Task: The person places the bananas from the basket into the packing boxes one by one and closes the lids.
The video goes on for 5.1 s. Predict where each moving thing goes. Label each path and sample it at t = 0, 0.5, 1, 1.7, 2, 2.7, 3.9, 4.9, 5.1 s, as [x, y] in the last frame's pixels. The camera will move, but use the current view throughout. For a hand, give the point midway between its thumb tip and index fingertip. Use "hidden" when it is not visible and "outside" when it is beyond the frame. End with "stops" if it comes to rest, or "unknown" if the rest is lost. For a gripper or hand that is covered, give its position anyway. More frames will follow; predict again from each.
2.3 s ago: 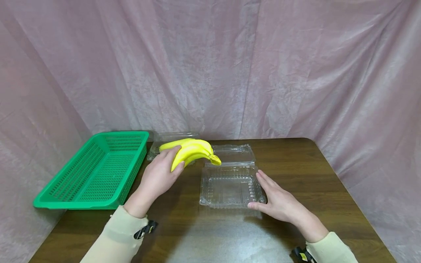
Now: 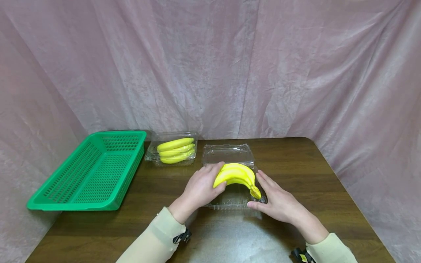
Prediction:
left hand: [223, 172] [223, 174] [224, 177] [222, 172] [217, 168] [209, 163] unknown
right hand: [250, 187] [250, 187] [250, 186] [252, 179] [252, 172] [254, 161] unknown

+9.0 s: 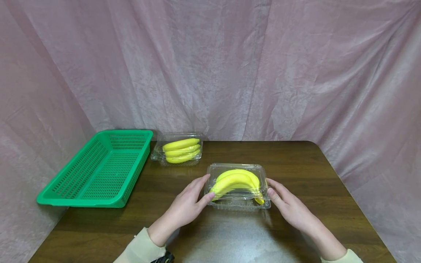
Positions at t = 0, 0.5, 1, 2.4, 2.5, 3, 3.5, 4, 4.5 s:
left hand: [210, 183] [206, 185] [205, 188] [202, 203] stops
right hand: [265, 183] [263, 186] [263, 189] [266, 205] stops

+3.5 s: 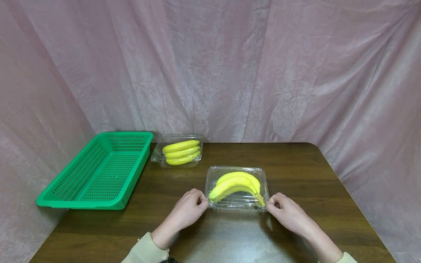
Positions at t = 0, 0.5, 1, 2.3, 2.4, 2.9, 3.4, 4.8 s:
left hand: [201, 204] [202, 204] [203, 203] [203, 205] [203, 204] [203, 194] [207, 188] [216, 195]
right hand: [266, 207] [266, 207] [265, 208] [267, 211] [267, 210] [265, 198] [262, 191] [252, 202]

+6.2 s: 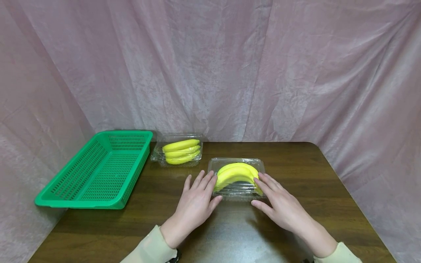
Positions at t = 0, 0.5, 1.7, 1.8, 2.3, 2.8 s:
yellow banana bunch: [236, 172] [235, 168] [233, 156] [233, 154] [232, 150] [231, 147]
clear plastic clamshell box: [237, 179] [235, 174] [233, 160] [233, 159] [232, 154] [230, 151]
left hand: [217, 186] [218, 180] [216, 165] [216, 164] [215, 159] unknown
right hand: [251, 190] [250, 183] [245, 167] [244, 166] [243, 161] [241, 158]

